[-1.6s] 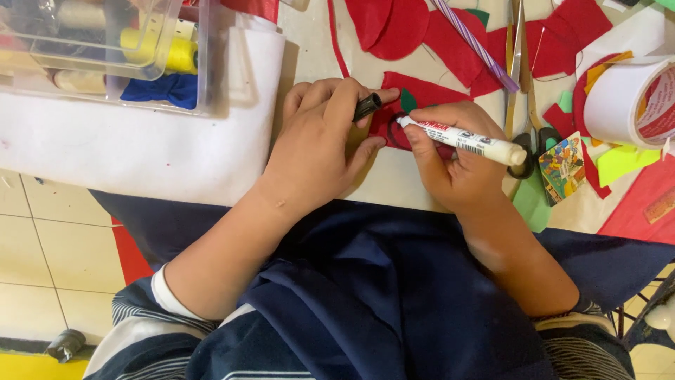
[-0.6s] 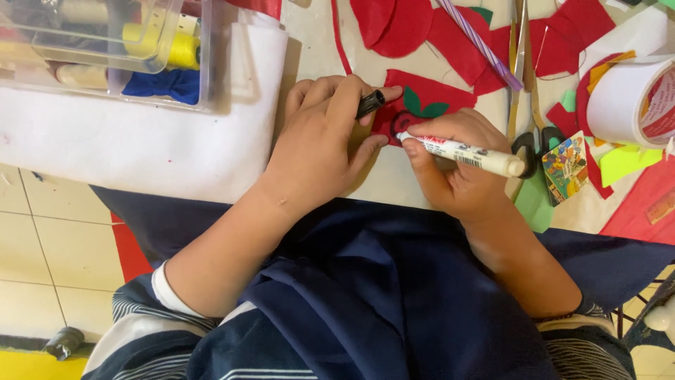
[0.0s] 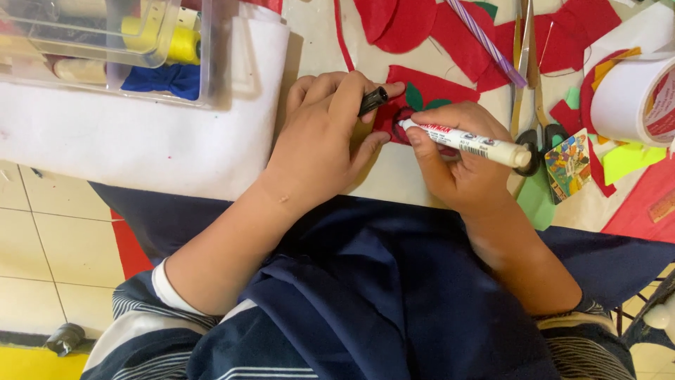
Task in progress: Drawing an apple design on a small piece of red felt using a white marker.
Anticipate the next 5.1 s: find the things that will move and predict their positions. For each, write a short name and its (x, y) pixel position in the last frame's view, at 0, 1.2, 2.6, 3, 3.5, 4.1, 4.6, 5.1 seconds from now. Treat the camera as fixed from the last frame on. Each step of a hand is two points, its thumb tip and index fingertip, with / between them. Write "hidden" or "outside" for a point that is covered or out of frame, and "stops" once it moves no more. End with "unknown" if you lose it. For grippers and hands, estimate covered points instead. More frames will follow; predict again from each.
white marker pen: (464, 140) (467, 143) (488, 191) (454, 191) (449, 188) (515, 177) (480, 159) (478, 161)
left hand: (382, 136)/(382, 94) (382, 135)/(375, 95) (386, 137)/(367, 115) (385, 139)/(365, 116) (385, 139)/(365, 116) (383, 138)/(368, 107) (381, 138)/(379, 95) (382, 138)/(371, 108)
right hand: (411, 130)/(419, 118) (412, 132)/(420, 121) (435, 171)/(444, 153) (415, 163)/(427, 145) (414, 159)/(424, 143) (458, 148)/(474, 132) (436, 139)/(449, 119) (436, 137)/(447, 119)

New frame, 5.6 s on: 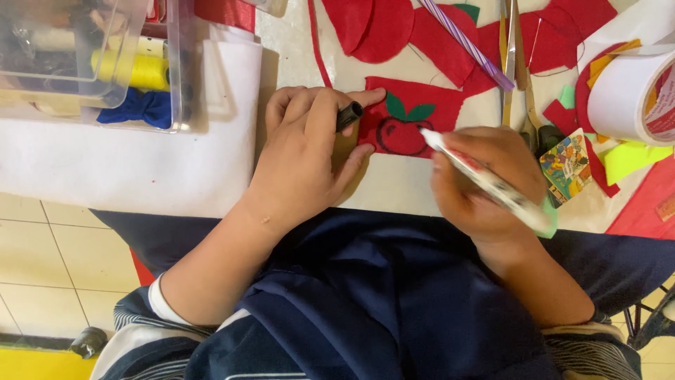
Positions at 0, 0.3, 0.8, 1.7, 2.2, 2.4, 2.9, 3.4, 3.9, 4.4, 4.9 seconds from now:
white marker pen: (485, 180) (475, 175) (477, 174) (494, 171) (488, 167) (491, 167) (494, 167) (487, 165) (492, 174) (492, 173) (486, 187)
left hand: (366, 150)/(358, 113) (365, 151)/(348, 130) (364, 150)/(347, 129) (364, 150)/(351, 123) (365, 149)/(342, 135) (363, 149)/(350, 124) (363, 146)/(340, 132) (364, 148)/(342, 132) (363, 148)/(340, 135) (364, 148)/(346, 129) (363, 149)/(340, 136)
right hand: (438, 153)/(447, 136) (432, 149)/(440, 132) (433, 143)/(440, 131) (447, 143)/(460, 130) (441, 143)/(453, 128) (443, 144)/(456, 129) (447, 142)/(461, 127) (441, 140)/(457, 128) (446, 152)/(457, 137) (445, 150)/(456, 137) (439, 161)/(447, 152)

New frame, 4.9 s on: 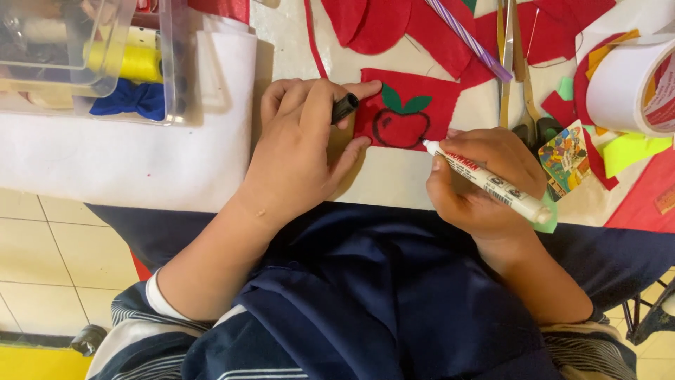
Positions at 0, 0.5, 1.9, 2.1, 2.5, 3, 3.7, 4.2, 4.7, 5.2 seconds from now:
white marker pen: (486, 180) (487, 183) (492, 167) (490, 182) (471, 192) (462, 197) (449, 199) (440, 197) (432, 194) (442, 202)
left hand: (361, 143)/(337, 129) (360, 140)/(339, 122) (362, 141)/(339, 128) (362, 140)/(347, 118) (362, 141)/(351, 112) (362, 140)/(354, 111) (363, 138)/(365, 89) (362, 139)/(363, 95) (363, 139)/(358, 102) (363, 138)/(359, 99)
right hand: (438, 155)/(446, 145) (438, 155)/(444, 144) (445, 144)/(455, 129) (439, 150)/(449, 138) (430, 159)/(435, 149) (422, 162)/(430, 153) (413, 163)/(422, 154) (408, 163)/(411, 154) (400, 164)/(403, 151) (412, 164)/(411, 156)

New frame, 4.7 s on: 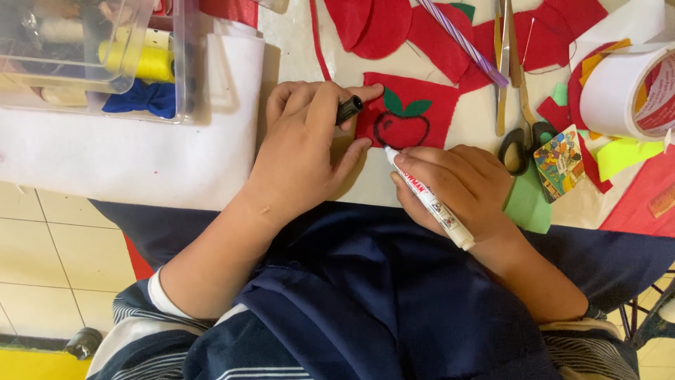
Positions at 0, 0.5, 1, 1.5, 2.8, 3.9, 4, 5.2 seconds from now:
white marker pen: (429, 197) (439, 205) (453, 203) (467, 191) (512, 142) (491, 142) (488, 141) (486, 146)
right hand: (398, 168)/(402, 155) (410, 167)/(409, 160) (419, 165)/(425, 158) (428, 157)/(434, 149) (455, 132)/(458, 120) (438, 128)/(442, 114) stops

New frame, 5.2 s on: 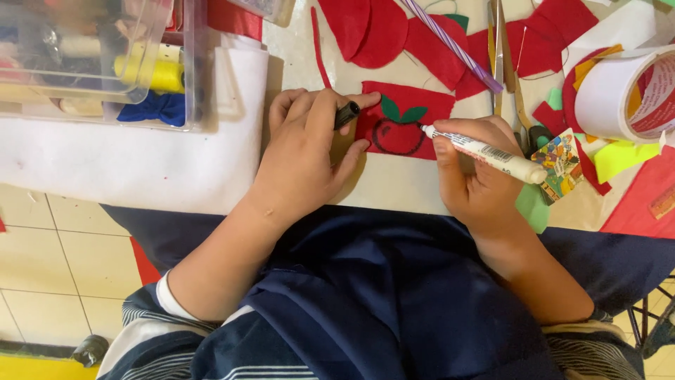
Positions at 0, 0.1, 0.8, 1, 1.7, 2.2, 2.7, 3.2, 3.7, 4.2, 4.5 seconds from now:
white marker pen: (484, 153) (481, 153) (469, 166) (468, 174) (482, 158) (473, 157) (546, 141) (479, 142) (462, 145) (454, 149) (447, 152)
left hand: (358, 144)/(352, 116) (356, 142)/(347, 122) (357, 144)/(339, 125) (357, 141)/(338, 125) (357, 143)/(343, 122) (354, 142)/(352, 112) (372, 145)/(352, 107) (365, 141)/(357, 105) (364, 141)/(355, 108) (365, 140)/(357, 105) (364, 138)/(351, 112)
right hand: (435, 137)/(438, 125) (433, 137)/(436, 123) (423, 150)/(425, 141) (421, 155)/(424, 147) (434, 140)/(435, 131) (426, 139)/(431, 121) (487, 128)/(482, 120) (430, 126)/(434, 115) (416, 130)/(419, 118) (407, 134)/(409, 119) (400, 137)/(403, 118)

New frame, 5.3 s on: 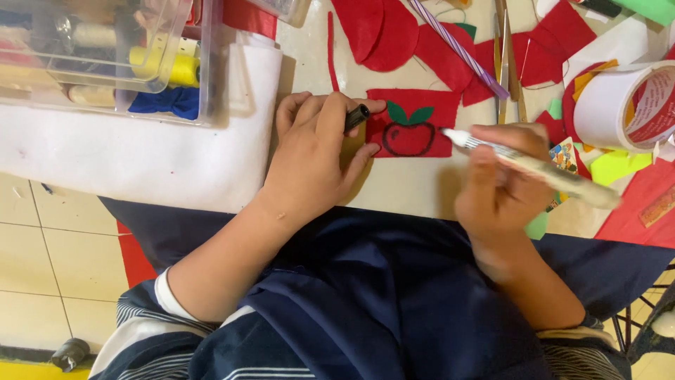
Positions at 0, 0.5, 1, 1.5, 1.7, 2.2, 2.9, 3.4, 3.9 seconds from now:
white marker pen: (529, 167) (479, 154) (498, 149) (506, 150) (505, 156) (487, 168) (499, 195) (438, 213) (446, 215)
right hand: (477, 145)/(475, 130) (432, 143)/(434, 130) (449, 135)/(452, 120) (457, 139)/(457, 131) (453, 143)/(454, 136) (437, 151)/(441, 145) (445, 165)/(448, 156) (412, 174)/(415, 167) (417, 173)/(422, 169)

